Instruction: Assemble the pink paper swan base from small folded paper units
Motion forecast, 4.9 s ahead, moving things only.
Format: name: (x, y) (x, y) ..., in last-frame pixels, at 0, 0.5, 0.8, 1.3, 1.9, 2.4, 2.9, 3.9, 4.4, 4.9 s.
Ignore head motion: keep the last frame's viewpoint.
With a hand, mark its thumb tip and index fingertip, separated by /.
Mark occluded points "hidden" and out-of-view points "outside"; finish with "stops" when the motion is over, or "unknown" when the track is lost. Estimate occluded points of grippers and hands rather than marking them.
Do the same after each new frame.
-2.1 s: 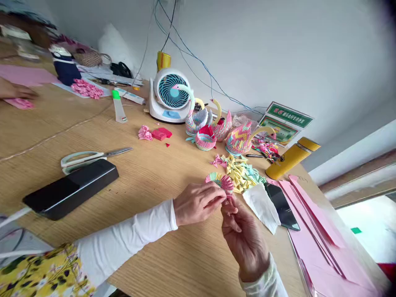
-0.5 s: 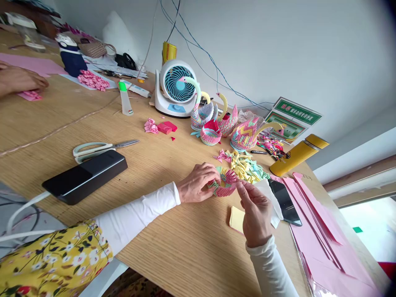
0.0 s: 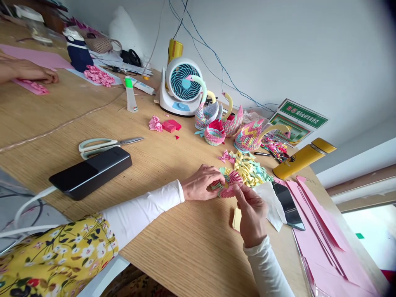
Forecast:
left hand: (217, 189)/(224, 186) (219, 191)/(224, 190) (219, 192)/(224, 189) (220, 192)/(223, 189) (221, 192)/(223, 184) (217, 192)/(222, 184) (218, 186)/(223, 179) (217, 188)/(224, 184) (225, 188)/(224, 185) (226, 191)/(225, 184)
right hand: (236, 187)/(233, 184) (236, 188)/(233, 185) (235, 189)/(232, 185) (231, 191)/(229, 186) (228, 192)/(225, 187) (228, 190)/(224, 186) (232, 181)/(228, 179) (240, 181)/(235, 180) stops

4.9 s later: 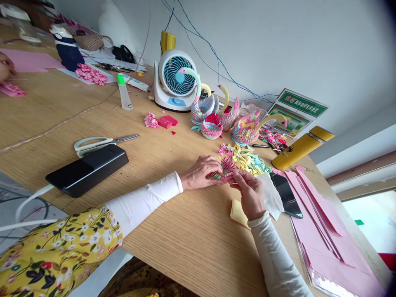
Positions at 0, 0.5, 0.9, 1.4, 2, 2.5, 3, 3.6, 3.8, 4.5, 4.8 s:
left hand: (223, 183)/(222, 177) (227, 178)/(226, 175) (228, 177)/(224, 174) (227, 177)/(226, 179) (226, 176)/(225, 178) (225, 177)/(223, 180) (225, 178)/(224, 176) (222, 181)/(220, 176) (221, 181)/(221, 175) (217, 179)/(221, 177) (218, 180)/(221, 177)
right hand: (235, 172)/(231, 173) (236, 173)/(230, 172) (233, 172)/(233, 171) (231, 176)/(234, 175) (232, 176)/(233, 175) (232, 177)/(231, 173) (238, 177)/(238, 175) (235, 175)/(234, 174) (231, 176)/(231, 174) stops

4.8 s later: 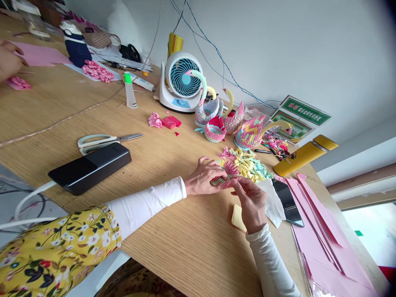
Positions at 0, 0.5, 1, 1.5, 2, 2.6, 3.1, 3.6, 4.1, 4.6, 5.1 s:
pink multicolour paper swan base: (225, 174) (225, 174) (225, 174) (225, 174) (224, 173) (225, 174) (226, 171) (228, 170) (219, 165) stops
left hand: (221, 184)/(224, 181) (223, 184)/(224, 181) (225, 186)/(224, 181) (225, 185)/(223, 180) (222, 184)/(223, 177) (223, 189)/(222, 179) (223, 185)/(228, 172) (224, 184)/(224, 165) (223, 177)/(220, 157) (224, 184)/(225, 161) (224, 184)/(220, 159)
right hand: (234, 182)/(233, 179) (234, 183)/(232, 179) (230, 184)/(228, 179) (229, 184)/(227, 178) (228, 183)/(225, 180) (224, 184)/(222, 180) (227, 186)/(227, 170) (237, 179)/(235, 170) (228, 172)/(228, 164) (225, 174)/(227, 169) (226, 178)/(226, 169)

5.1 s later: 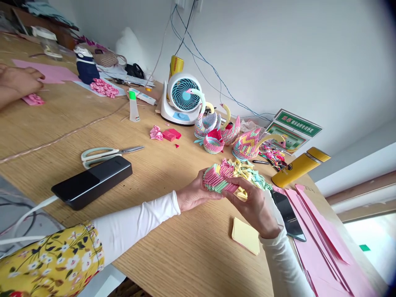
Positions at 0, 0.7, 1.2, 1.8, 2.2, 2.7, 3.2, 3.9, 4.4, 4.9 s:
pink multicolour paper swan base: (220, 179) (220, 188) (222, 190) (222, 189) (223, 189) (222, 190) (223, 189) (217, 191) stops
mint green folded paper unit: hidden hidden hidden hidden hidden hidden (257, 179) (226, 184) (225, 189) (234, 184)
left hand: (224, 197)/(219, 171) (218, 203)/(219, 174) (216, 203)/(219, 197) (216, 202)/(219, 197) (217, 203)/(219, 197) (217, 200)/(221, 195) (218, 196)/(221, 191) (228, 192)/(228, 180) (227, 186)/(224, 177) (225, 185)/(224, 184)
right hand: (225, 191)/(226, 182) (223, 201)/(220, 194) (251, 183)/(249, 180) (251, 182)/(251, 181) (259, 181)/(255, 180) (259, 182)/(255, 179) (255, 183)/(253, 177) (231, 187)/(230, 176) (230, 187)/(227, 185) (236, 190)/(239, 182)

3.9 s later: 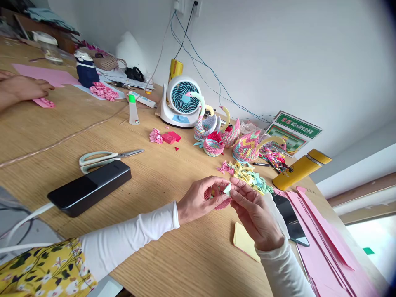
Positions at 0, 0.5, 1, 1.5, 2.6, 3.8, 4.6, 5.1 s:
mint green folded paper unit: (227, 189) (227, 195) (235, 189) (233, 196) (231, 200) (228, 206) (222, 200) (217, 202)
left hand: (229, 197)/(229, 185) (228, 191)/(225, 181) (226, 190)/(225, 189) (225, 197)/(229, 198) (224, 202)/(228, 200) (225, 207)/(225, 205) (207, 202)/(214, 200) (211, 204)/(215, 199)
right hand: (233, 191)/(231, 180) (231, 192)/(228, 190) (237, 195)/(241, 187) (235, 200)/(238, 197) (233, 203)/(238, 200) (234, 205)/(234, 205) (225, 200)/(227, 196) (222, 201)/(223, 197)

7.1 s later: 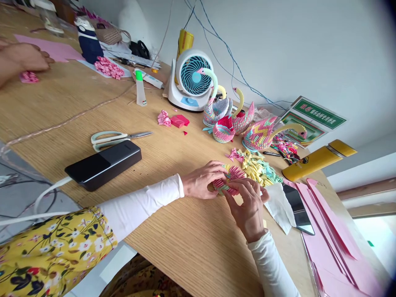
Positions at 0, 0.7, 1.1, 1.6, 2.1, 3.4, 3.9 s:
pink multicolour paper swan base: (228, 180) (231, 180) (234, 184) (233, 183) (239, 181) stops
pink folded paper unit: hidden hidden hidden (239, 155) (245, 174) (253, 185) (250, 185)
left hand: (218, 191)/(227, 185) (217, 190)/(225, 185) (226, 197)/(229, 190) (228, 198)/(232, 187) (247, 173)/(243, 173) (246, 188)/(248, 189) (244, 187)/(246, 188)
right hand: (225, 190)/(227, 185) (264, 181)/(265, 174) (247, 169)/(243, 167) (237, 155)/(235, 156) (250, 173)/(244, 174) (258, 189)/(255, 186) (257, 188)/(252, 184)

